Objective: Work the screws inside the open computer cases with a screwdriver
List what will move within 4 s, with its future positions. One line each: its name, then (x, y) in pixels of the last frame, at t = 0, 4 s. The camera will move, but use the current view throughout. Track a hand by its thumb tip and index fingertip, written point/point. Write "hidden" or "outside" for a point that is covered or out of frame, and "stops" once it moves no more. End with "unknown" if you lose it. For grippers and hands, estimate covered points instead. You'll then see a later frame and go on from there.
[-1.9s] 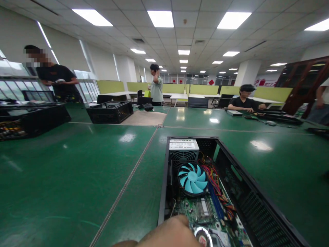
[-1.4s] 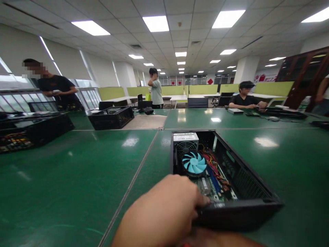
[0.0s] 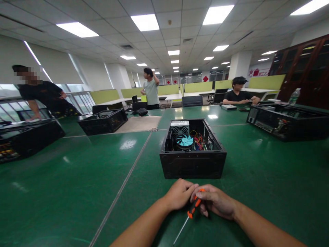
open black computer case with turquoise fan: (192, 150) (194, 174)
left hand: (199, 185)/(192, 201) (170, 202)/(177, 206)

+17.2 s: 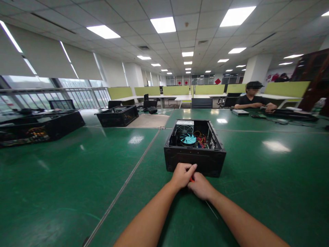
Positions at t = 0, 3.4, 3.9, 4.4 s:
open black computer case with turquoise fan: (194, 148) hidden (204, 188) (200, 146)

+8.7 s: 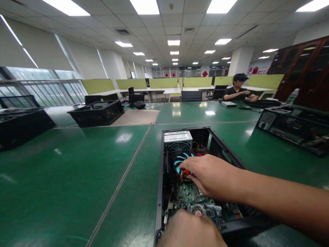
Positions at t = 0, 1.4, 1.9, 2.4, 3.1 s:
orange and black screwdriver: (185, 174) hidden (179, 172) (194, 173) (194, 173)
open black computer case with turquoise fan: (200, 185) hidden (193, 140) stops

